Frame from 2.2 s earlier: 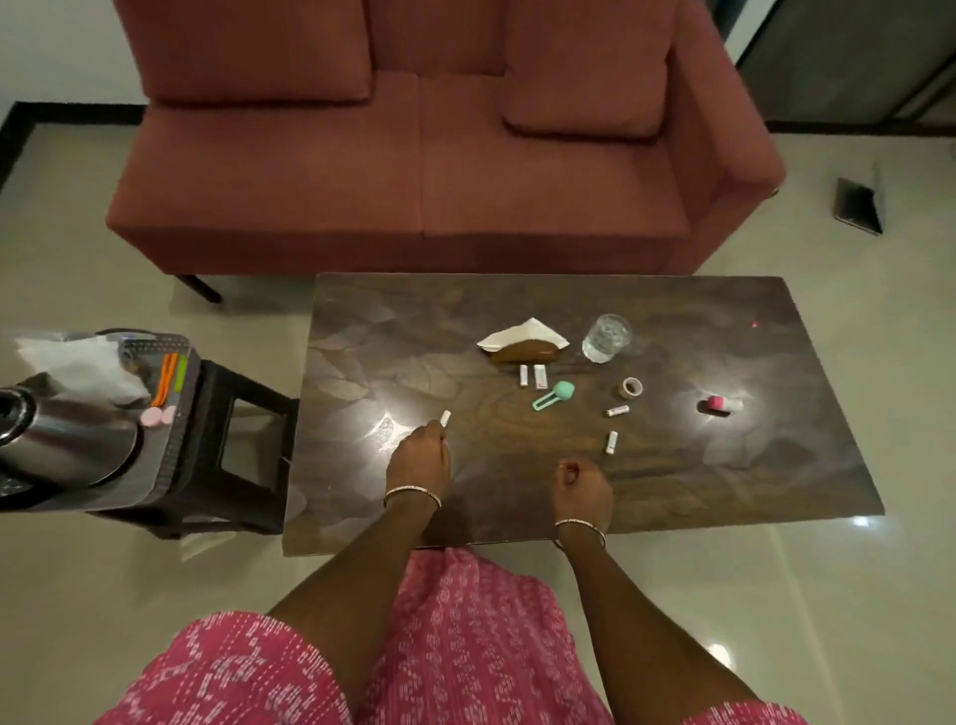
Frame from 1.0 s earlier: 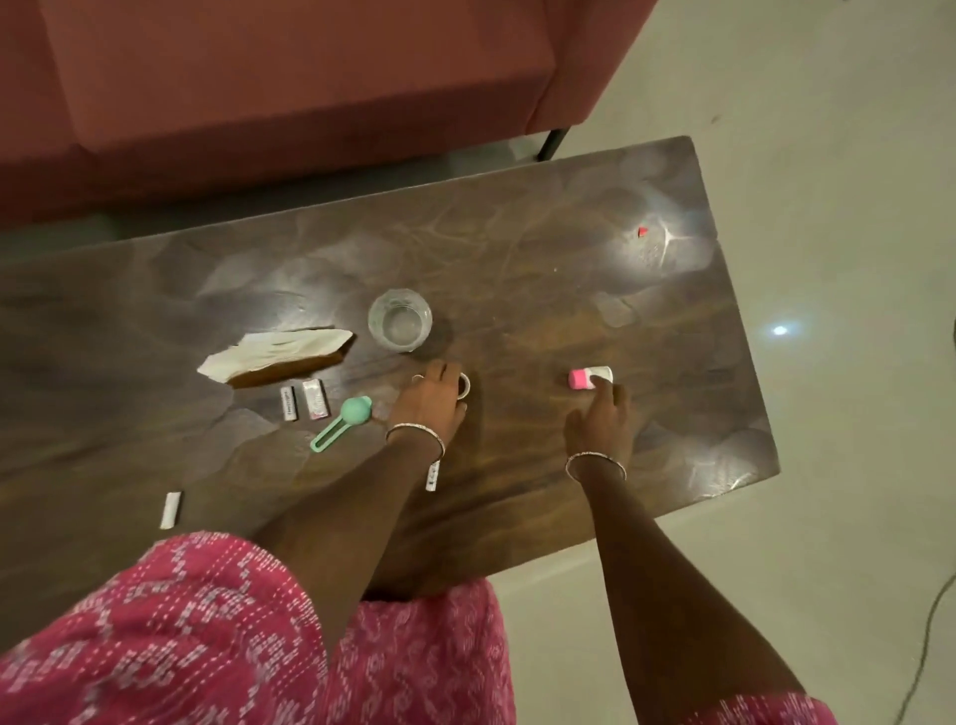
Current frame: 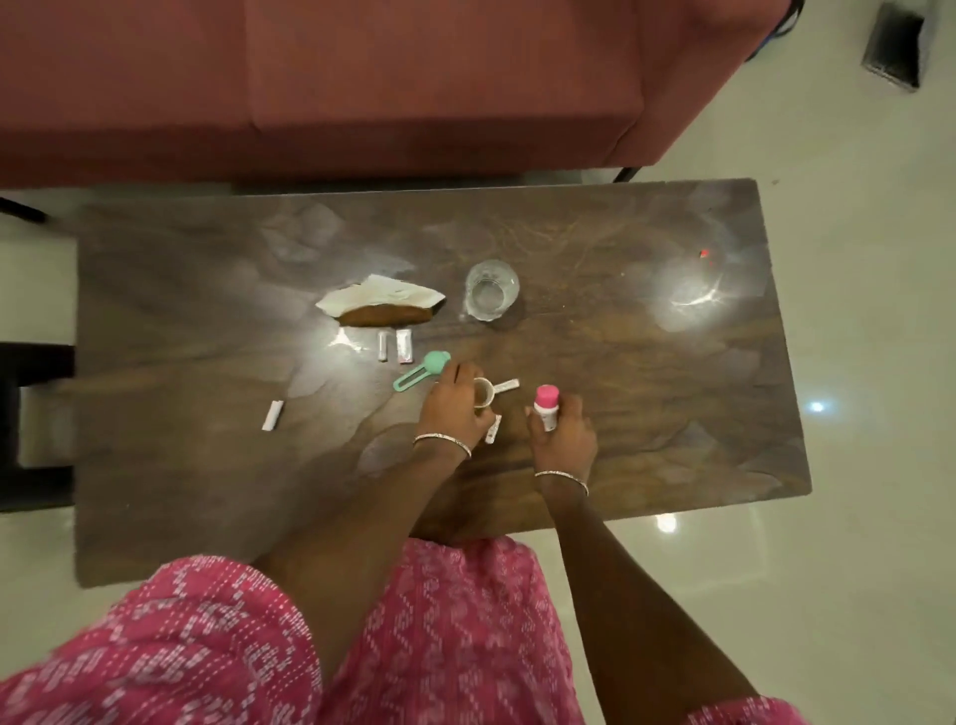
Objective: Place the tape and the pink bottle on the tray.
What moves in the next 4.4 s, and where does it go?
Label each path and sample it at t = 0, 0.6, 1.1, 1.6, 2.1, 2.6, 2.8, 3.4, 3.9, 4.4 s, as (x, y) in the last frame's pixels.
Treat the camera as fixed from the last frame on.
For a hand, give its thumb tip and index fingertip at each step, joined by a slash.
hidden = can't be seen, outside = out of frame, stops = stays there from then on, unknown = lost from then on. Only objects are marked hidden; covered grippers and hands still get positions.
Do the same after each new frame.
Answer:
small tape roll: (480, 392) (189, 542) outside outside outside outside outside outside outside outside
pink-capped bottle: (547, 405) (280, 518) outside outside outside outside outside outside outside outside
left hand: (485, 413)/(477, 381) (214, 570)/(181, 537) outside outside outside outside outside outside outside outside
right hand: (527, 410)/(553, 407) (266, 542)/(284, 518) outside outside outside outside outside outside outside outside

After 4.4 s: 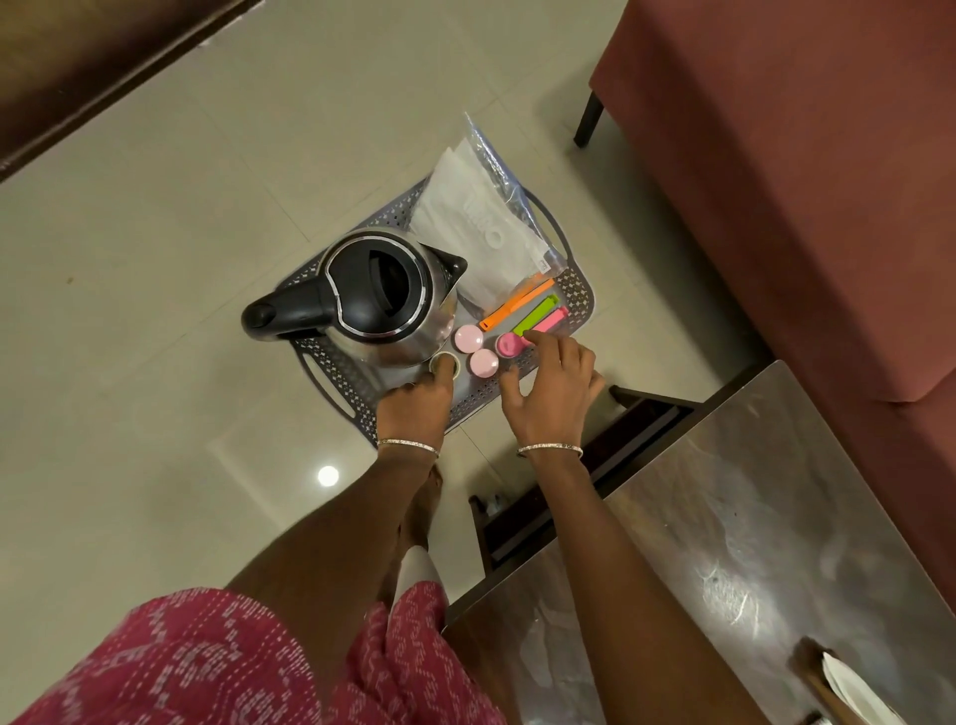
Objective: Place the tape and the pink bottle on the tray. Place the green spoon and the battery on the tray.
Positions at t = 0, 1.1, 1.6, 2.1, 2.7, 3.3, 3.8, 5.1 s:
left hand: (419, 408)/(430, 384) (464, 551)/(473, 533) outside outside outside outside outside outside
right hand: (511, 368)/(526, 342) (559, 603)/(557, 570) outside outside outside outside outside outside

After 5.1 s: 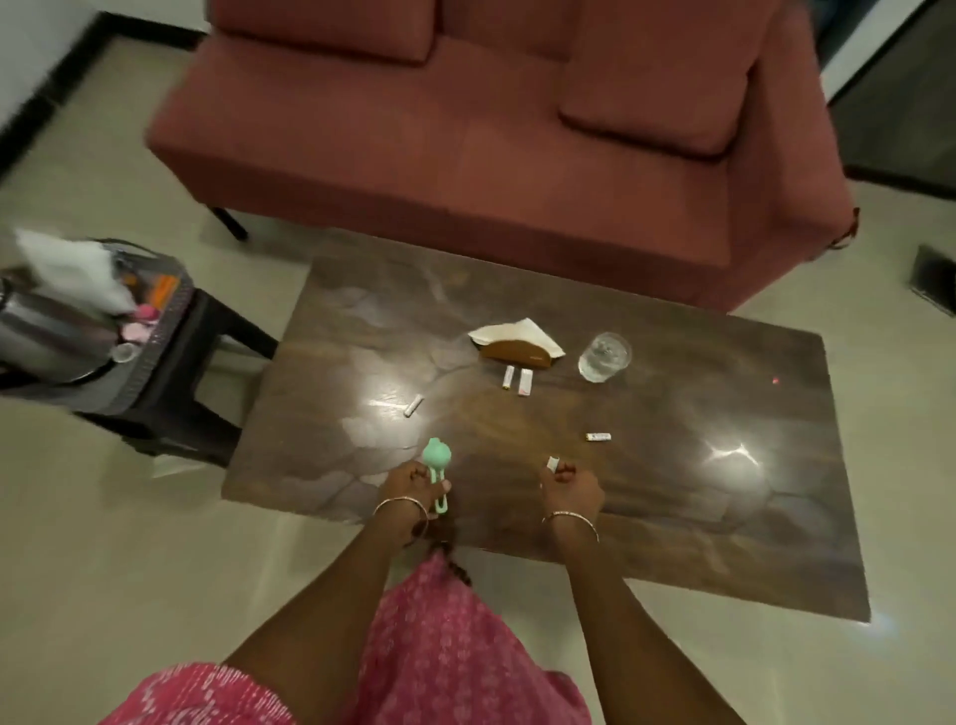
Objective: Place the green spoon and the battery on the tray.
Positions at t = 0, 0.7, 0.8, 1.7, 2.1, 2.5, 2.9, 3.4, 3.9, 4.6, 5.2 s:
mint green spoon: (436, 466) (154, 455) (99, 444) (94, 361) (138, 360) (139, 366) (145, 366) (145, 364) (136, 360) (121, 393) (121, 393)
white battery: (553, 463) (239, 404) (189, 401) (111, 339) (140, 325) (134, 324) (119, 333) (132, 336) (129, 335) (117, 342) (102, 369)
left hand: (450, 491)/(434, 484) (165, 498)/(161, 479) (108, 487)/(105, 473) (55, 378)/(66, 371) (119, 395)/(102, 383) (120, 385)/(109, 384) (118, 392)/(122, 385) (117, 375)/(124, 381) (124, 379)/(116, 378) (94, 375)/(95, 371) (45, 387)/(48, 379)
right hand: (542, 467)/(543, 471) (230, 419)/(244, 412) (177, 416)/(190, 410) (103, 342)/(107, 339) (134, 328)/(138, 323) (127, 327)/(133, 323) (114, 338)/(115, 330) (126, 341)/(129, 333) (123, 339)/(127, 331) (109, 345)/(117, 336) (100, 369)/(102, 369)

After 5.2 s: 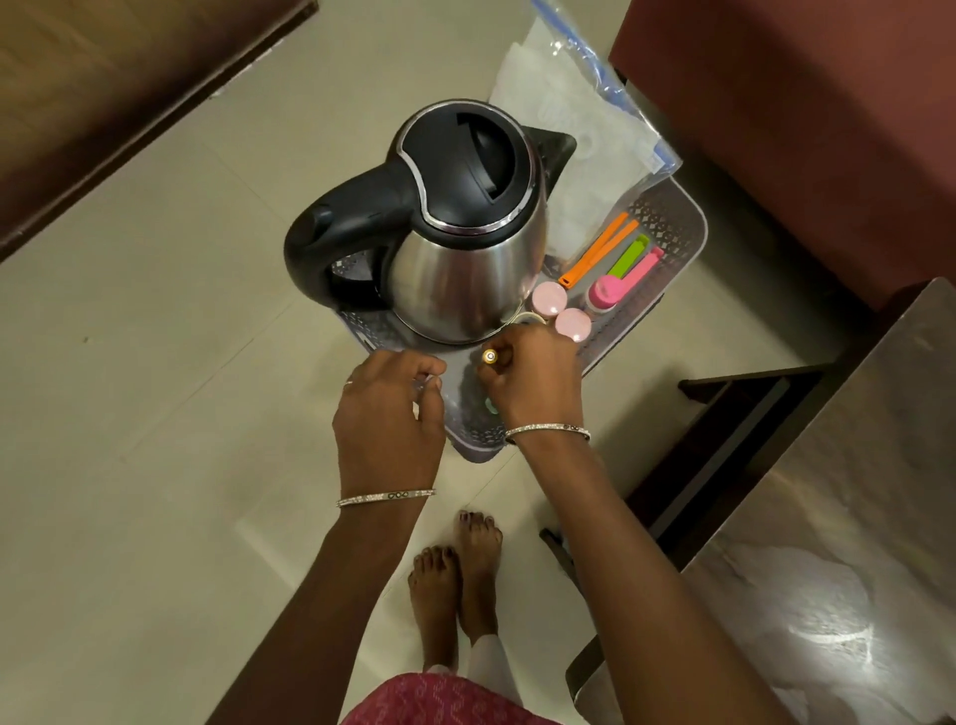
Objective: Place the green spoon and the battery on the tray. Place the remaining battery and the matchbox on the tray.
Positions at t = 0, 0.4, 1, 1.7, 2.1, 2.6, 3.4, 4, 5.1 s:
white battery: outside outside outside outside outside outside outside outside (789, 625)
white battery: outside outside outside outside outside outside outside outside (872, 657)
left hand: (430, 377)/(438, 363) (428, 371)/(432, 359) (432, 379)/(432, 364) (436, 380)/(434, 363) (447, 401)/(460, 390) (757, 577)/(769, 566) outside outside (796, 647)/(770, 597)
right hand: (492, 358)/(490, 354) (489, 351)/(493, 345) (485, 351)/(494, 347) (485, 356)/(498, 345) (555, 413)/(564, 385) (841, 630)/(836, 620) outside outside (898, 685)/(895, 659)

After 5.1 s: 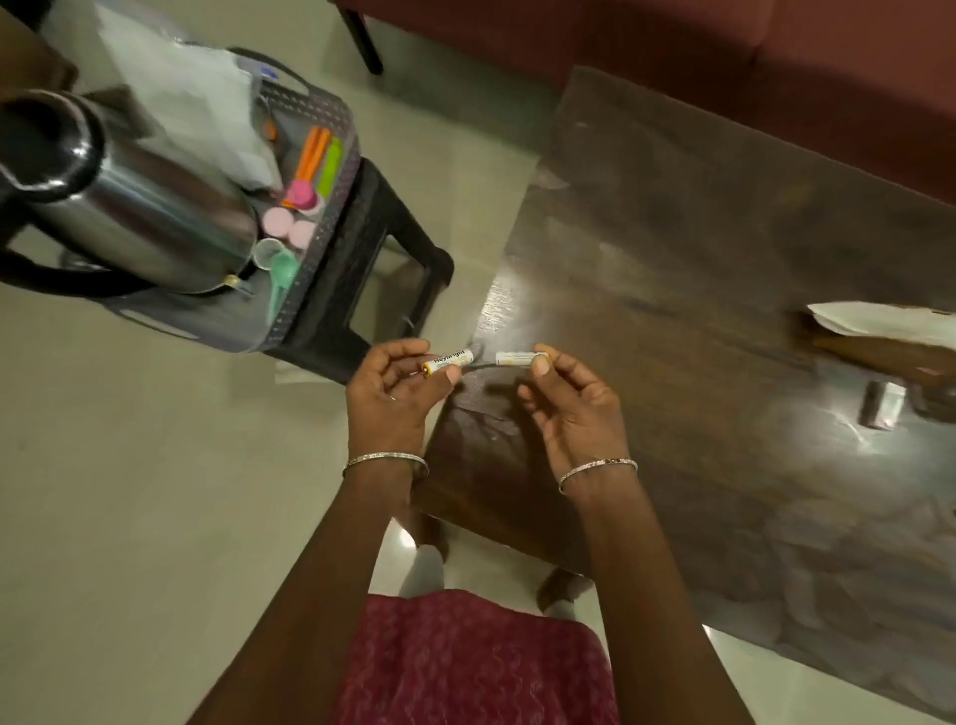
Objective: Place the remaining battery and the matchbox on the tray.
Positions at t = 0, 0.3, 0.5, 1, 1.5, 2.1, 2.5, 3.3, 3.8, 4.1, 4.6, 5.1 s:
white battery: (448, 362) (293, 318) (217, 299) (206, 301) (207, 298) (213, 292) (221, 293) stops
white battery: (520, 359) (364, 304) (300, 265) (242, 265) (245, 285) stops
left hand: (455, 373)/(429, 349) (298, 328)/(284, 313) (225, 310)/(206, 291) (207, 298)/(199, 291) (203, 300)/(200, 300) (211, 294)/(207, 299) (221, 295)/(209, 289) (203, 314)/(173, 288) (372, 345)/(380, 331) (605, 422)/(615, 409) (902, 491)/(881, 466) (919, 422)/(875, 409)
right hand: (533, 367)/(535, 353) (380, 291)/(378, 290) (291, 266)/(302, 252) (242, 270)/(240, 260) (251, 288)/(250, 275) (249, 288)/(252, 277) (254, 295)/(253, 279) (264, 281)/(253, 253) (492, 334)/(485, 322) (719, 427)/(709, 414) outside outside

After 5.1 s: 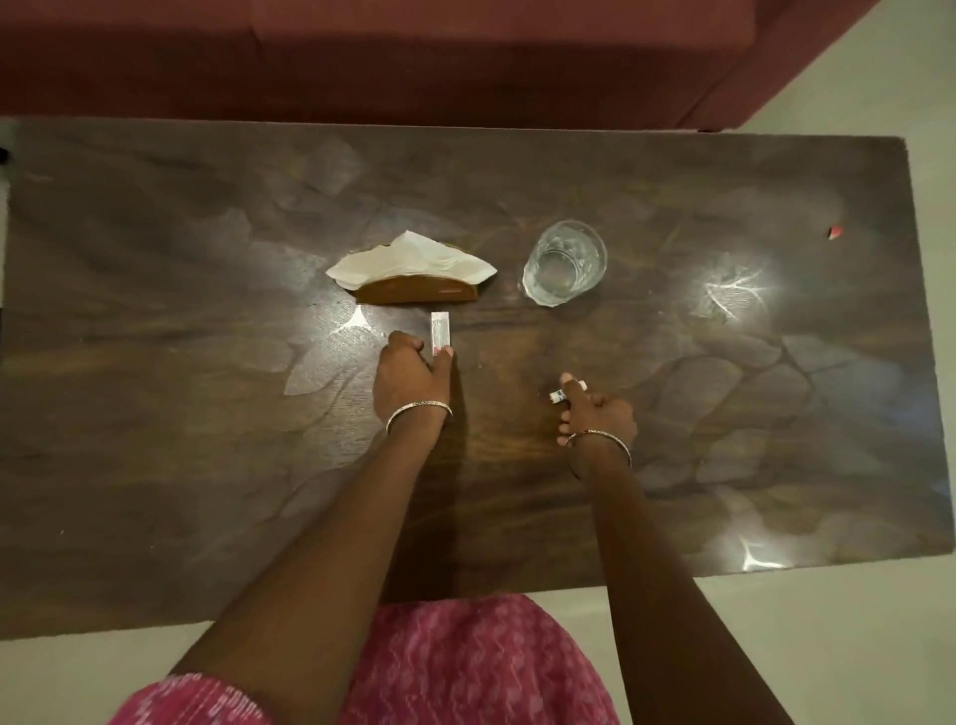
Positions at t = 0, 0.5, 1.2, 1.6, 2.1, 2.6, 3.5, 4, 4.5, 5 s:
white battery: (568, 392) (541, 410) (227, 604) outside outside outside outside outside outside outside
small white matchbox: (441, 332) (436, 361) (139, 565) outside outside outside outside outside outside outside
left hand: (446, 343)/(418, 345) (451, 365)/(430, 372) (127, 608)/(134, 577) outside outside outside outside outside outside outside
right hand: (563, 372)/(568, 403) (530, 410)/(543, 419) (217, 610)/(230, 599) outside outside outside outside outside outside outside

